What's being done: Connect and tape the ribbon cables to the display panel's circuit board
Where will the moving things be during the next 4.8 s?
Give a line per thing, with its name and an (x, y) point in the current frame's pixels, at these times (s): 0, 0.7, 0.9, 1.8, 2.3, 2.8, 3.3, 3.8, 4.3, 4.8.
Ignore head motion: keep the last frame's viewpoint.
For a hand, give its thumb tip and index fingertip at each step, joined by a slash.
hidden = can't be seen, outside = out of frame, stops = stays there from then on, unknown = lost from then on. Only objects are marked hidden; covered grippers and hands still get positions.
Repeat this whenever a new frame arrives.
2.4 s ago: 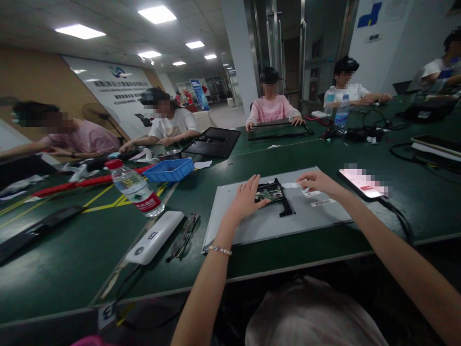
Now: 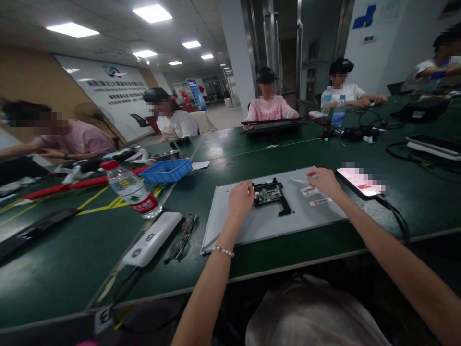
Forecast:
thin gray wire cable: (216, 239) (216, 240) (215, 241) (224, 230) (224, 230) (224, 230) (215, 239) (215, 239) (218, 236) (214, 240)
left hand: (250, 187)/(253, 183) (247, 189)/(249, 189) (246, 189)/(248, 191) (263, 192)/(256, 194) (262, 193)/(256, 192) (257, 190)/(255, 188) (247, 193)/(250, 192) (252, 191)/(252, 195) (253, 190)/(252, 194) (241, 191)/(242, 195)
right hand: (310, 179)/(306, 178) (304, 186)/(303, 183) (304, 186)/(303, 184) (288, 183)/(283, 181) (271, 179)/(268, 181) (292, 177)/(285, 177) (293, 178)/(288, 178) (289, 181)/(286, 180) stops

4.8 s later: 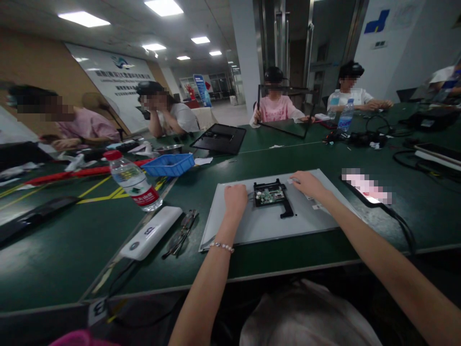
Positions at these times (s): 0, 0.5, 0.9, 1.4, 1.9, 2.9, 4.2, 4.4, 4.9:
thin gray wire cable: (213, 237) (213, 239) (209, 243) (208, 243) (212, 239) (228, 224) (229, 224) (230, 224) (223, 229)
left hand: (243, 190)/(244, 194) (245, 189)/(246, 188) (245, 192)/(245, 193) (245, 191)/(245, 193) (258, 189)/(255, 193) (271, 198)/(260, 190) (267, 191)/(260, 190) (266, 190)/(259, 189) (259, 187)/(258, 186)
right hand: (293, 182)/(290, 179) (292, 181)/(290, 183) (292, 182)/(292, 184) (293, 183)/(291, 185) (293, 183)/(291, 184) (276, 180)/(275, 182) (276, 182)/(273, 183) (276, 181)/(273, 183) (289, 174)/(286, 175)

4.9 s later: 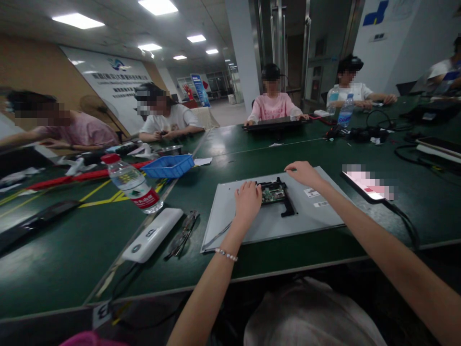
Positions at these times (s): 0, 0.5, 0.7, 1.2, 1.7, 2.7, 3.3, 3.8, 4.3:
white flat ribbon cable: (308, 183) (304, 181) (303, 181) (285, 192) (293, 200) (295, 199) (301, 178) (299, 180) (309, 180)
left hand: (259, 186)/(258, 185) (253, 187)/(254, 184) (251, 188)/(252, 183) (255, 185)/(261, 176) (282, 206)/(294, 203) (284, 207)/(293, 203) (253, 187)/(256, 181) (258, 190)/(258, 192) (265, 191)/(260, 194)
right hand: (289, 172)/(286, 173) (308, 180)/(315, 183) (314, 179)/(312, 176) (294, 190)/(290, 191) (296, 199)/(292, 200) (294, 194)/(294, 197) (311, 176)/(307, 175) (302, 176)/(297, 174) (276, 182)/(273, 181)

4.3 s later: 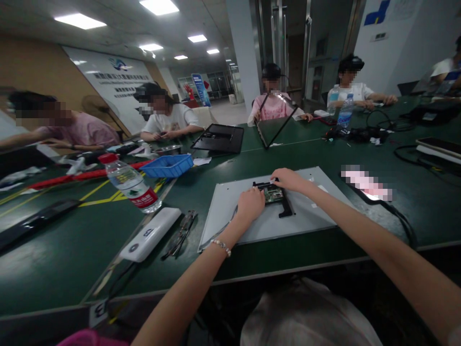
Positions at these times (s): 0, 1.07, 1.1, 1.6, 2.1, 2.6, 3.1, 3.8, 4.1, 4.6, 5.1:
thin gray wire cable: (225, 226) (220, 201) (220, 203) (213, 228) (216, 228) (213, 231) (214, 231) (210, 237) stops
left hand: (263, 192)/(258, 194) (260, 189)/(255, 188) (259, 188)/(255, 188) (247, 182)/(250, 184) (252, 187)/(256, 187) (252, 188)/(256, 187) (255, 187)/(256, 186) (245, 188)/(246, 191) (248, 187)/(246, 192) (244, 188)/(247, 186) (249, 188)/(248, 192)
right hand: (274, 182)/(271, 181) (274, 180)/(270, 181) (274, 180)/(270, 181) (278, 175)/(273, 176) (278, 176)/(273, 176) (276, 181)/(272, 182) (286, 176)/(281, 177) (294, 175)/(294, 173) (290, 173)/(288, 171) (286, 176)/(285, 178) (286, 177)/(284, 178)

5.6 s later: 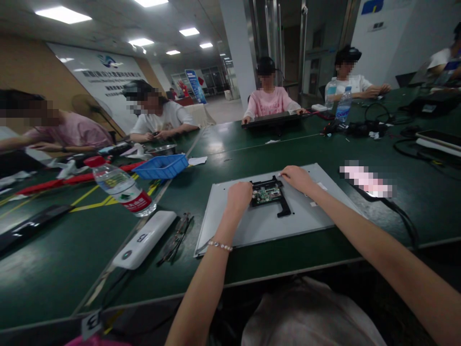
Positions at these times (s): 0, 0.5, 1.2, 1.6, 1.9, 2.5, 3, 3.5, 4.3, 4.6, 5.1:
thin gray wire cable: (207, 243) (213, 237) (219, 231) stops
left hand: (251, 187)/(249, 192) (262, 190)/(254, 196) (267, 193)/(256, 191) (267, 193)/(256, 192) (267, 193)/(256, 192) (266, 193)/(256, 191) (266, 193)/(256, 191) (266, 193)/(256, 189) (265, 193)/(256, 187) stops
right hand: (283, 175)/(280, 176) (283, 175)/(279, 177) (273, 176)/(269, 177) (273, 179)/(269, 180) (271, 179)/(268, 181) (269, 181)/(268, 182) (270, 176)/(266, 176) (273, 180)/(269, 181) (271, 180)/(268, 181) stops

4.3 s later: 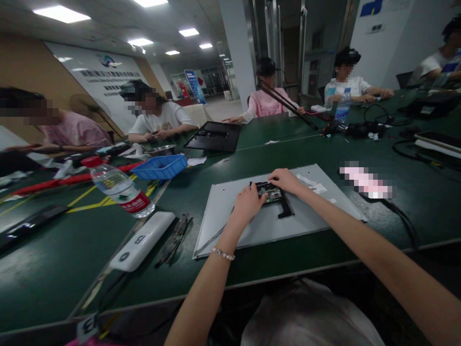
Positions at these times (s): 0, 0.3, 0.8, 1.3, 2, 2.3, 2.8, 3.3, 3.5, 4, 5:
thin gray wire cable: (220, 232) (220, 231) (220, 231) (221, 231) (220, 231) (216, 235) (204, 247) (204, 247) (209, 242) (208, 243) (238, 206)
left hand: (266, 194)/(256, 187) (265, 193)/(254, 183) (265, 194)/(255, 186) (266, 194)/(256, 190) (265, 194)/(255, 187) (261, 190)/(253, 183) (247, 187)/(247, 182) (247, 187)/(248, 189) (251, 188)/(251, 189) (246, 187)/(248, 189) (237, 179)/(238, 184)
right hand: (271, 181)/(268, 182) (271, 180)/(268, 182) (270, 182)/(268, 182) (270, 182)/(268, 182) (272, 176)/(268, 178) (285, 175)/(280, 176) (288, 175)/(282, 176) (283, 176)/(281, 176) stops

